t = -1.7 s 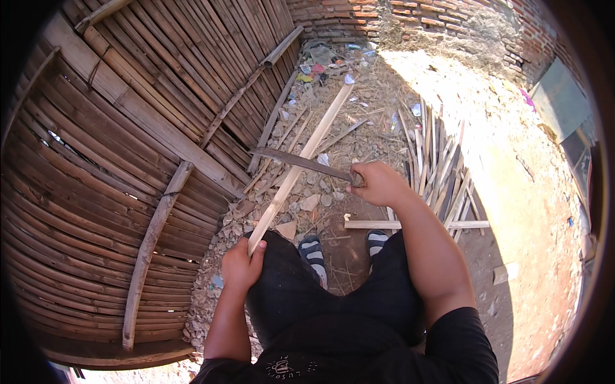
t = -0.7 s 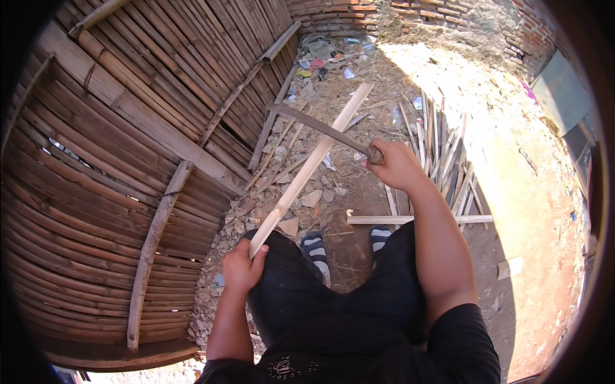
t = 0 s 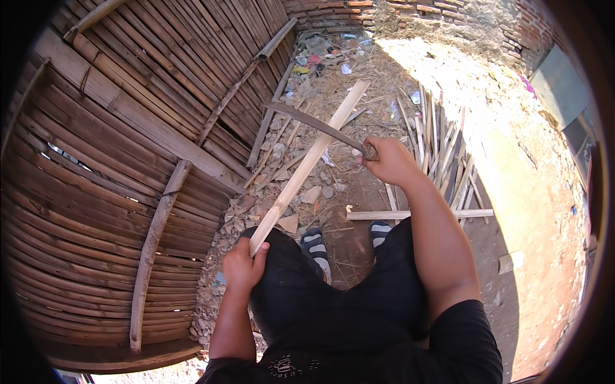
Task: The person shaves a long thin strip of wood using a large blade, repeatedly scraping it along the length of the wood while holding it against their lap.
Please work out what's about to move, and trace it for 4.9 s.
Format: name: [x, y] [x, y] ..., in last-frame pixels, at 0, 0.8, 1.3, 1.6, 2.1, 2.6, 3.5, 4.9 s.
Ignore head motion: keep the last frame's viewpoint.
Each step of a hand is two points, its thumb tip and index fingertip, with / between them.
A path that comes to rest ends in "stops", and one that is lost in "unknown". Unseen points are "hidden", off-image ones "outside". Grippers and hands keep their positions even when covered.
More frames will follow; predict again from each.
machete: [322, 126] [308, 136] [325, 120] [279, 204] [285, 188] [306, 157] [308, 148] [305, 158]
right hand: [359, 164]/[366, 154] [352, 171]/[358, 159] [354, 164]/[363, 152] [334, 201]/[336, 186] [341, 195]/[344, 181] [352, 180]/[360, 167] [355, 177]/[360, 164] [350, 183]/[356, 169]

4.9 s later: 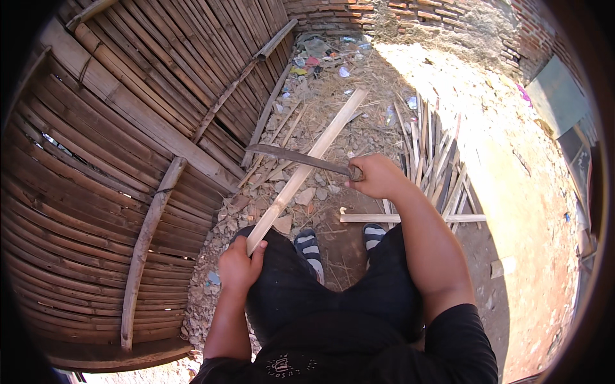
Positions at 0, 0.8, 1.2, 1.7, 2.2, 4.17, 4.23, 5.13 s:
machete: [304, 158] [279, 204] [323, 135] [332, 121] [285, 187] [322, 126] [331, 118] [286, 197]
right hand: [348, 185]/[353, 171] [338, 203]/[340, 188] [356, 172]/[364, 158] [360, 163]/[369, 152] [337, 199]/[343, 182] [353, 169]/[360, 156] [359, 162]/[367, 150] [343, 201]/[342, 188]

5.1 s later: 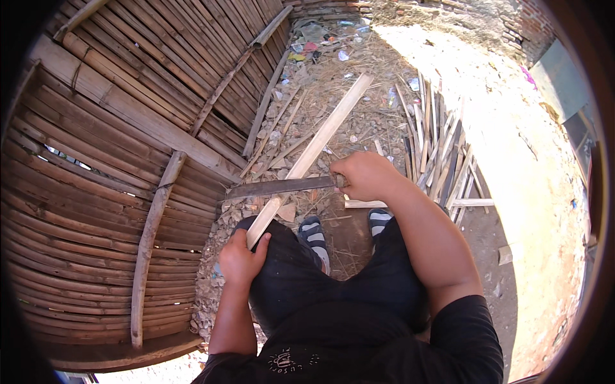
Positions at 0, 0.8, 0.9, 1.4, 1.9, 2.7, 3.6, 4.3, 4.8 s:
machete: [284, 185] [292, 163] [329, 104] [300, 144] [289, 170] [343, 96] [300, 151] [334, 103] [291, 151]
short wide bamboo strip: [307, 159] [304, 153] [305, 153] [302, 154] [292, 164] [285, 171] [281, 173] [283, 173] [290, 163]
left hand: [267, 236]/[247, 243] [265, 238]/[245, 243] [266, 237]/[246, 242] [259, 239]/[242, 244] [244, 246]/[226, 247] [238, 251]/[219, 253] [230, 253]/[214, 259] [233, 254]/[215, 260] [244, 251]/[225, 254]
right hand: [343, 187]/[342, 173] [348, 171]/[353, 156] [366, 145]/[374, 132] [357, 159]/[362, 146] [350, 173]/[353, 157] [376, 136]/[384, 126] [356, 162]/[363, 148] [368, 144]/[377, 132] [349, 165]/[353, 150]

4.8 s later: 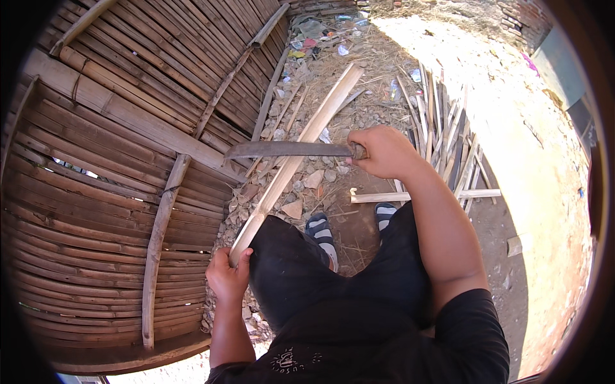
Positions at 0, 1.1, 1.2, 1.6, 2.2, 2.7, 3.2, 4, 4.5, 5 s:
machete: [293, 149] [304, 128] [284, 159] [274, 183] [282, 164] [270, 173] [293, 148] [299, 148] [307, 125] [314, 115]
short wide bamboo strip: [293, 160] [307, 155] [304, 152] [302, 144] [312, 140] [310, 136] [312, 143] [300, 155] [289, 167] [290, 172]
left hand: [250, 250]/[232, 253] [267, 231]/[247, 236] [267, 231]/[248, 236] [277, 233]/[262, 237] [284, 227]/[267, 228] [288, 226]/[272, 226] [284, 230]/[270, 231] [276, 244]/[263, 245] [262, 257]/[252, 257] [258, 263]/[246, 263]
right hand: [352, 161]/[355, 145] [346, 163]/[349, 148] [338, 179]/[340, 162] [335, 185]/[337, 170] [336, 181]/[336, 165] [334, 180]/[337, 165] [340, 170]/[344, 156] [352, 165]/[349, 151] [353, 153]/[354, 140] [353, 151]/[358, 137]

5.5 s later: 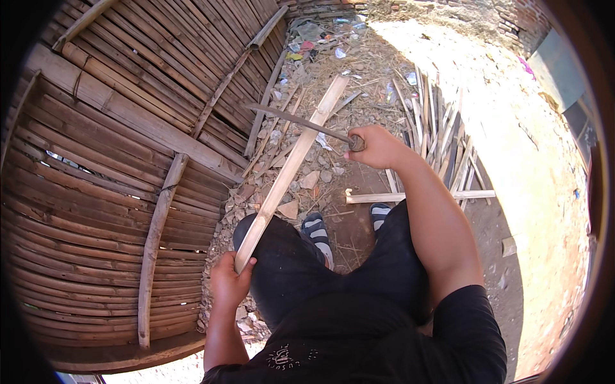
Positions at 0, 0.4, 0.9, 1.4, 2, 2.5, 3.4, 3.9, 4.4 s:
machete: [302, 121] [287, 157] [314, 109] [317, 107] [341, 84] [399, 64] [422, 199] [426, 195] [478, 151]
short wide bamboo strip: [289, 170] [291, 162] [292, 168] [288, 171] [247, 91] [293, 117] stops
long narrow bamboo strip: hidden hidden hidden hidden hidden hidden [441, 194] [444, 185] [447, 176]
left hand: [253, 260]/[240, 259] [259, 249]/[243, 248] [260, 254]/[246, 254] [257, 258]/[242, 257] [244, 158]/[212, 144] [274, 170]/[259, 160] [272, 175]/[271, 176] [278, 176]/[277, 177] [336, 172]/[335, 165]
right hand: [345, 158]/[350, 144] [339, 173]/[340, 159] [351, 148]/[353, 137] [354, 149]/[357, 136] [364, 136]/[374, 126] [397, 111]/[408, 111] [416, 229]/[427, 228] [425, 230]/[429, 227] [446, 197]/[451, 201]

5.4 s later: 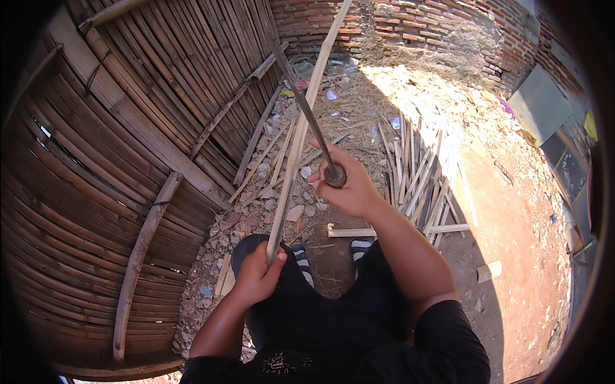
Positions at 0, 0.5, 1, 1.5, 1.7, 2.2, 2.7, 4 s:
machete: [304, 104] [261, 227] [268, 243] [268, 240] [285, 185] [312, 148] [310, 158] [278, 202]
long narrow bamboo strip: [302, 125] [270, 194] [289, 197] [288, 192] [290, 193] [299, 195] [305, 204] [296, 194]
left hand: [285, 255]/[280, 253] [253, 323]/[249, 325] [235, 321]/[240, 325] [241, 321]/[237, 323] [240, 319]/[236, 319] [240, 318]/[232, 316] [237, 319]/[227, 314] [241, 317]/[229, 315]
right hand: [316, 184]/[321, 173] [318, 225]/[315, 212] [324, 231]/[318, 219] [314, 236]/[314, 218] [327, 206]/[332, 192] [338, 186]/[344, 174] [342, 195]/[348, 181] [323, 217]/[325, 204]

